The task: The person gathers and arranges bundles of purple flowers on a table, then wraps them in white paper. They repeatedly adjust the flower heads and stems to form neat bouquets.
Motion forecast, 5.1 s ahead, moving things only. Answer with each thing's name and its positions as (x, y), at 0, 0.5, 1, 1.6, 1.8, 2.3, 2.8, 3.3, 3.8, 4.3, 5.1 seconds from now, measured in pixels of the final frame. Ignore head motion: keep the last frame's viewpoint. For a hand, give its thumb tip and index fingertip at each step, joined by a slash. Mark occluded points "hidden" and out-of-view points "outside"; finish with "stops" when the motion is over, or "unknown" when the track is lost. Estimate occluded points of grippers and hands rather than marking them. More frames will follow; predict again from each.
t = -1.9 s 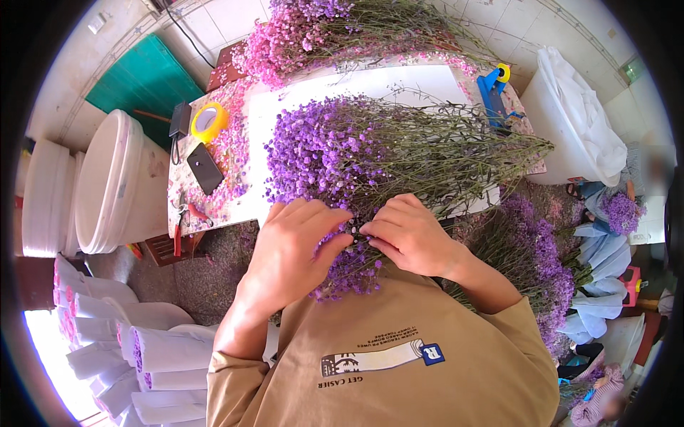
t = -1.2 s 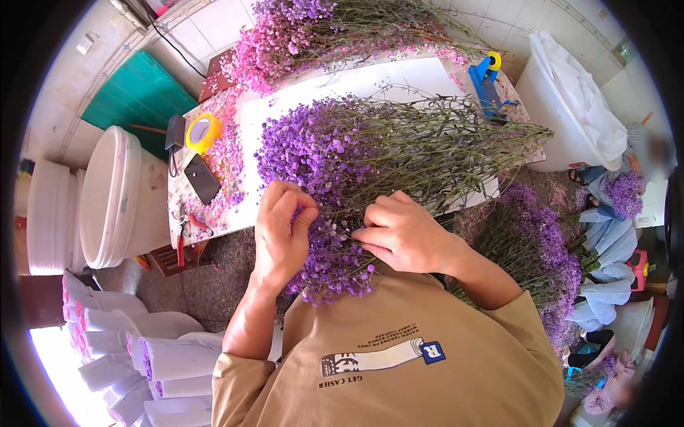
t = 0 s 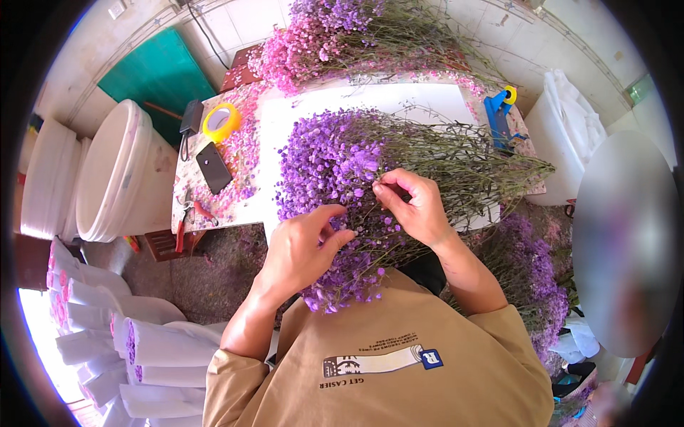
large bunch of purple flowers: (376, 187) (376, 187) (376, 187) (376, 187) (377, 186) (404, 137) (372, 165) (342, 172) (354, 183) stops
left hand: (346, 238)/(338, 210) (320, 213)/(321, 203) (273, 210)/(271, 202) (312, 300)/(300, 287) (324, 282)/(311, 250) (344, 227)/(314, 165) (260, 190)/(256, 174) (346, 222)/(346, 188) (365, 251)/(351, 241) (294, 170)/(289, 169) (301, 118)/(298, 118)
right hand: (376, 190)/(379, 187) (360, 200)/(366, 183) (335, 226)/(341, 210) (420, 134)/(421, 97) (398, 161)/(379, 126) (476, 135)/(469, 91) (430, 239)/(419, 212) (373, 206)/(358, 195) (337, 144)/(320, 98) (330, 143)/(311, 120) (329, 134)/(317, 111)

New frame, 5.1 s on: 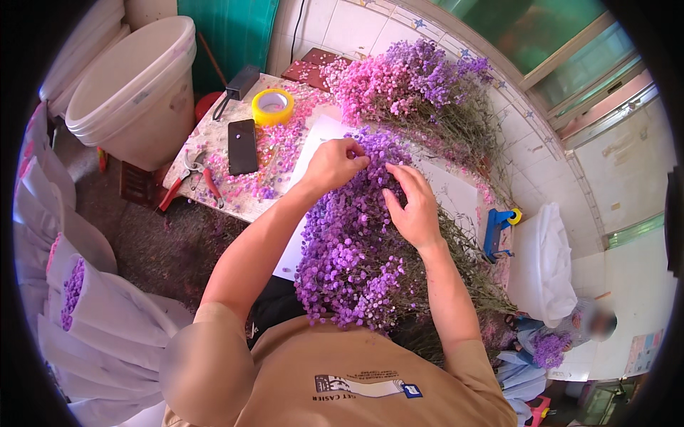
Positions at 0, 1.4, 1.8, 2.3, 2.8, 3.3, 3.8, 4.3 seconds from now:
left hand: (365, 159)/(358, 156) (339, 180)/(343, 177) (350, 187)/(352, 178) (346, 192)/(345, 183) (341, 180)/(344, 183) (336, 190)/(335, 187) (331, 182)/(332, 186) (340, 180)/(340, 180)
right hand: (387, 191)/(390, 166) (378, 176)/(380, 175) (378, 178)/(379, 177) (377, 179)/(378, 178) (376, 181)/(376, 181) (373, 183)/(372, 180) (371, 191)/(373, 186) (367, 196)/(369, 188)

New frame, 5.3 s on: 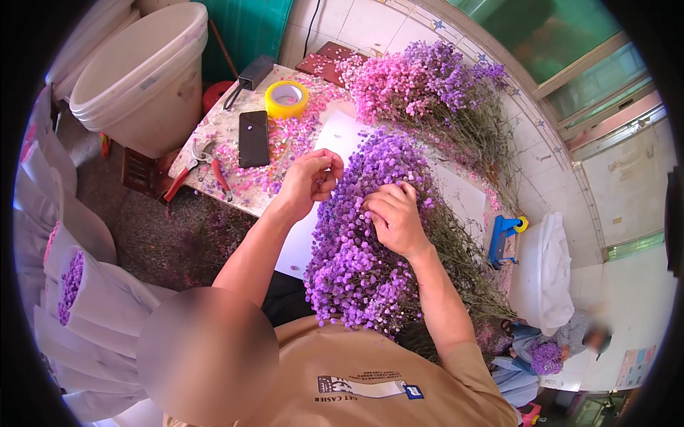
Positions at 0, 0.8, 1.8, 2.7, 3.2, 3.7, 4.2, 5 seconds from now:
left hand: (339, 164)/(340, 166) (364, 188)/(360, 180) (322, 156)/(323, 163) (355, 202)/(351, 199) (367, 186)/(362, 179) (337, 189)/(341, 182) (349, 192)/(348, 182) (357, 192)/(353, 189)
right hand: (372, 211)/(368, 208) (383, 203)/(387, 201) (387, 201)/(389, 192) (371, 206)/(372, 199) stops

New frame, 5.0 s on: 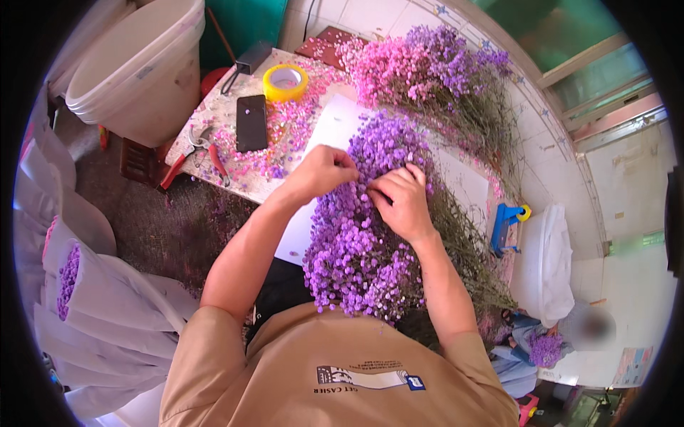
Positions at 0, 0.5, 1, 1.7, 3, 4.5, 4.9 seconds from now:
large bunch of purple flowers: (387, 226) (387, 226) (415, 220) (407, 232) (395, 230) (398, 216) (402, 212)
left hand: (357, 175)/(352, 173) (261, 190)/(259, 191) (295, 283)/(294, 270) (361, 274)/(366, 265) (346, 308)/(344, 278) (264, 271)/(256, 270) (384, 236)/(406, 227)
right hand: (372, 192)/(374, 188) (400, 266)/(401, 234) (411, 231)/(439, 188) (421, 220)/(426, 208) (425, 231)/(419, 184) (420, 270)/(439, 231) (446, 254)/(460, 232)

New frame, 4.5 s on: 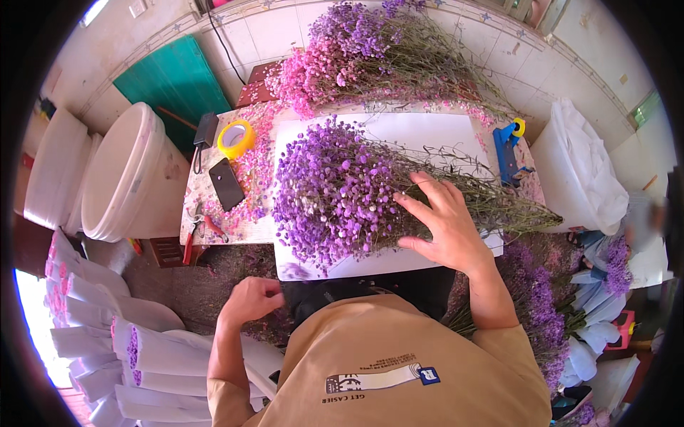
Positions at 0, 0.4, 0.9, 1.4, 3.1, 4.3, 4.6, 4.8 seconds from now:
small purple flower sprig: hidden hidden hidden hidden hidden (208, 251) (235, 277) hidden
left hand: (277, 296)/(272, 297) (322, 230)/(332, 214) (335, 188)/(342, 185) (360, 158)/(366, 156) (389, 193)/(389, 191) (154, 215)/(161, 204) (214, 261)/(202, 248) (253, 261)/(249, 258)
right hand: (406, 242)/(400, 196) (419, 215)/(417, 188) (422, 210)/(424, 199) (429, 190)/(433, 183) (429, 192)/(433, 192) (423, 185)/(422, 179) (427, 177)/(427, 172) (434, 168)/(432, 162)

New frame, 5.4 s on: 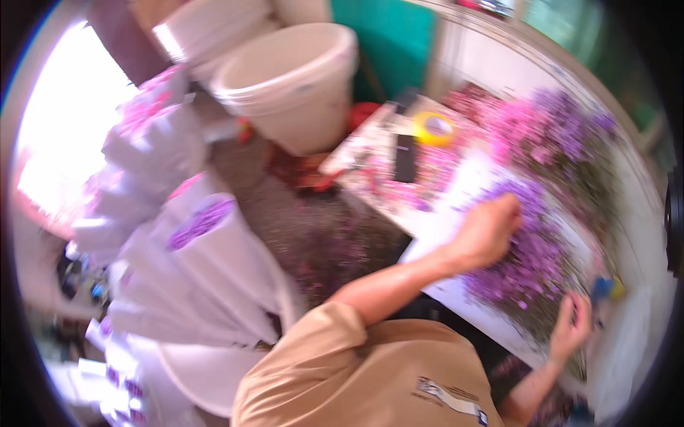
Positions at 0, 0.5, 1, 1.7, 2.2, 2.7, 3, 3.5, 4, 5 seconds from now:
large bunch of purple flowers: (518, 256) (518, 256) (518, 256) (518, 256) (518, 256) (518, 256) (518, 256) (518, 250) (504, 282) (493, 252)
left hand: (513, 221)/(511, 215) (481, 273)/(483, 278) (498, 273)/(500, 263) (501, 242)/(500, 264) (538, 275)/(541, 273) (545, 290)/(546, 284) (508, 332)/(507, 332) (479, 293)/(479, 278) (490, 284)/(495, 273) (436, 306)/(429, 289)
right hand: (570, 299)/(570, 294) (561, 292)/(564, 286) (549, 306)/(553, 302) (552, 302)/(558, 297) (551, 282)/(556, 279) (545, 290)/(550, 287) (538, 292)/(547, 286) (558, 152)/(554, 172) (504, 271)/(506, 230) (535, 173)/(542, 172)

